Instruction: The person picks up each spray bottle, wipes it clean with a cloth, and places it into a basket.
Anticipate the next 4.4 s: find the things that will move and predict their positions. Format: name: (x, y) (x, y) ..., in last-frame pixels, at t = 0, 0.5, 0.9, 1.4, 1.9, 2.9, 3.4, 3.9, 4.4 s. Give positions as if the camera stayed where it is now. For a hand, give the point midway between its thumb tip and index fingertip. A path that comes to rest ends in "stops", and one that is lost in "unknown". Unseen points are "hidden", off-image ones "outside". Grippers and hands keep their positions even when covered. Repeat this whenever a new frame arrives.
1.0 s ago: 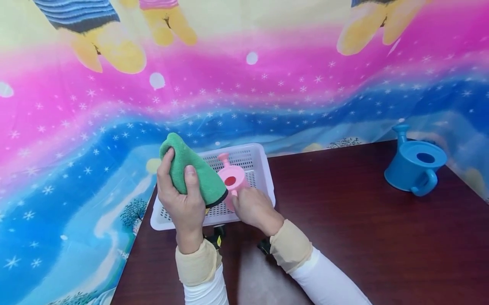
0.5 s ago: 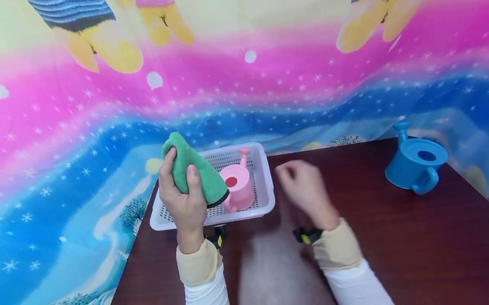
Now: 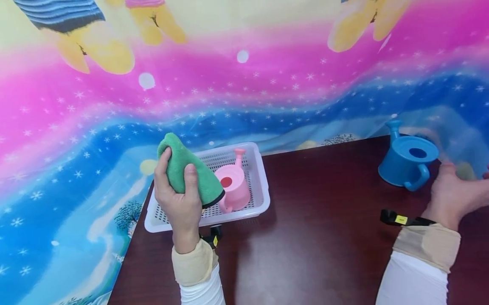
green cloth: (190, 170) (194, 170) (195, 170) (199, 170) (186, 170) (208, 171) (235, 171) (240, 170) (235, 169)
blue watering can: (407, 160) (408, 160) (407, 161) (406, 166) (396, 165) (335, 154) (314, 149) (300, 156) (290, 160)
left hand: (182, 157) (194, 157) (201, 159) (202, 158) (188, 157) (204, 156) (234, 154) (242, 155) (237, 154)
right hand: (474, 160) (422, 171) (419, 168) (430, 170) (427, 169) (363, 157) (346, 155) (342, 156) (332, 161)

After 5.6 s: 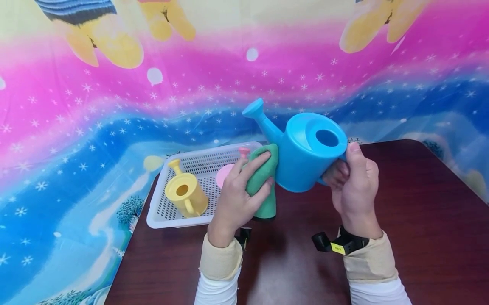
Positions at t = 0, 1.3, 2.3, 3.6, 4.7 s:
green cloth: (263, 180) (261, 174) (267, 182) (255, 188) (252, 175)
blue watering can: (308, 152) (299, 160) hidden (321, 167) (334, 167)
left hand: (273, 168) (267, 161) (276, 168) (252, 159) (259, 163)
right hand: (351, 161) (337, 174) unknown

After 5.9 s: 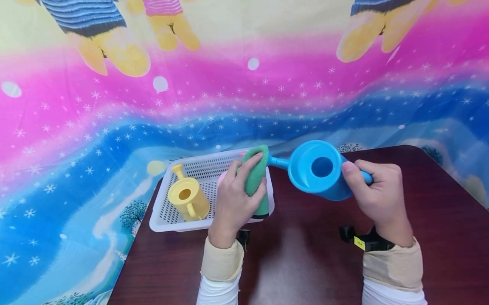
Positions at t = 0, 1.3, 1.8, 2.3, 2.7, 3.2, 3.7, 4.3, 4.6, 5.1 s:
green cloth: (258, 178) (266, 183) (274, 186) (283, 191) (276, 189) (272, 183) (278, 186) (273, 182) (270, 182) (278, 185)
blue watering can: (319, 170) (304, 181) (305, 187) (311, 177) (309, 172) (305, 180) (315, 165) (308, 158) (309, 159) (322, 151)
left hand: (266, 167) (278, 176) (287, 182) (297, 192) (290, 185) (284, 179) (290, 183) (280, 172) (279, 171) (286, 177)
right hand: (361, 179) (327, 188) (322, 190) (329, 182) (330, 179) (327, 186) (342, 172) (344, 167) (350, 167) (365, 162)

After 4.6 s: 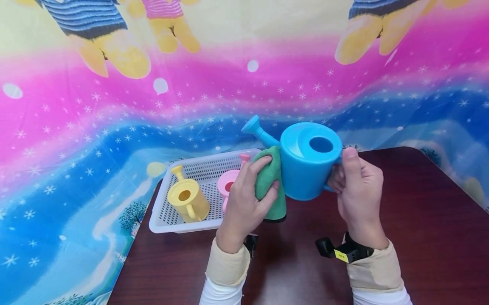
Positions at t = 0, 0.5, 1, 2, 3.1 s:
green cloth: (270, 183) (277, 186) (285, 189) (294, 194) (284, 187)
blue watering can: (308, 160) (321, 152) (314, 148) (320, 137) (311, 139)
left hand: (278, 172) (285, 178) (294, 181) (307, 189) (292, 183)
right hand: (349, 168) (364, 163) (342, 162) (358, 163) (353, 159)

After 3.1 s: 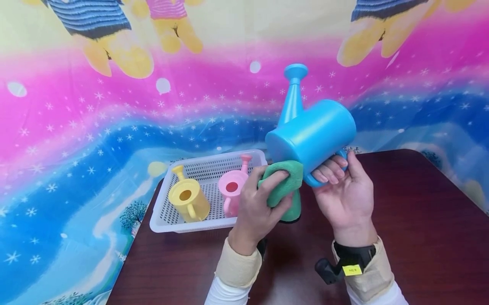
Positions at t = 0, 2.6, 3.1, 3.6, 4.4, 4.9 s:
green cloth: (285, 186) (277, 208) (278, 189) (273, 187) (284, 191) (277, 197)
blue watering can: (312, 140) hidden (321, 196) (319, 206) (302, 232) (316, 221)
left hand: (293, 183) (290, 193) (285, 188) (283, 187) (293, 197) (294, 198)

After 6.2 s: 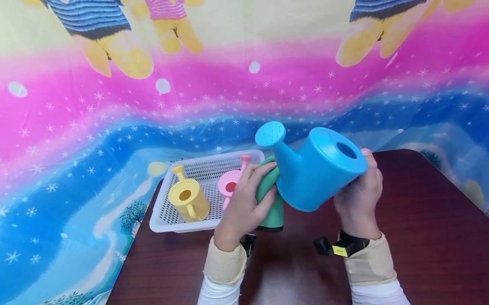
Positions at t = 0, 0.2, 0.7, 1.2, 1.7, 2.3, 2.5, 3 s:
green cloth: (270, 195) (270, 193) (269, 189) (260, 183) (188, 177) (179, 179) (180, 181) hidden
blue watering can: (319, 169) (316, 163) (314, 153) (308, 147) (257, 162) (244, 176) (243, 182) hidden
left hand: (280, 177) (279, 175) (277, 171) (260, 167) (176, 162) (163, 166) (162, 167) unknown
right hand: (365, 163) (363, 165) (359, 166) (343, 159) (270, 172) (242, 188) (240, 198) unknown

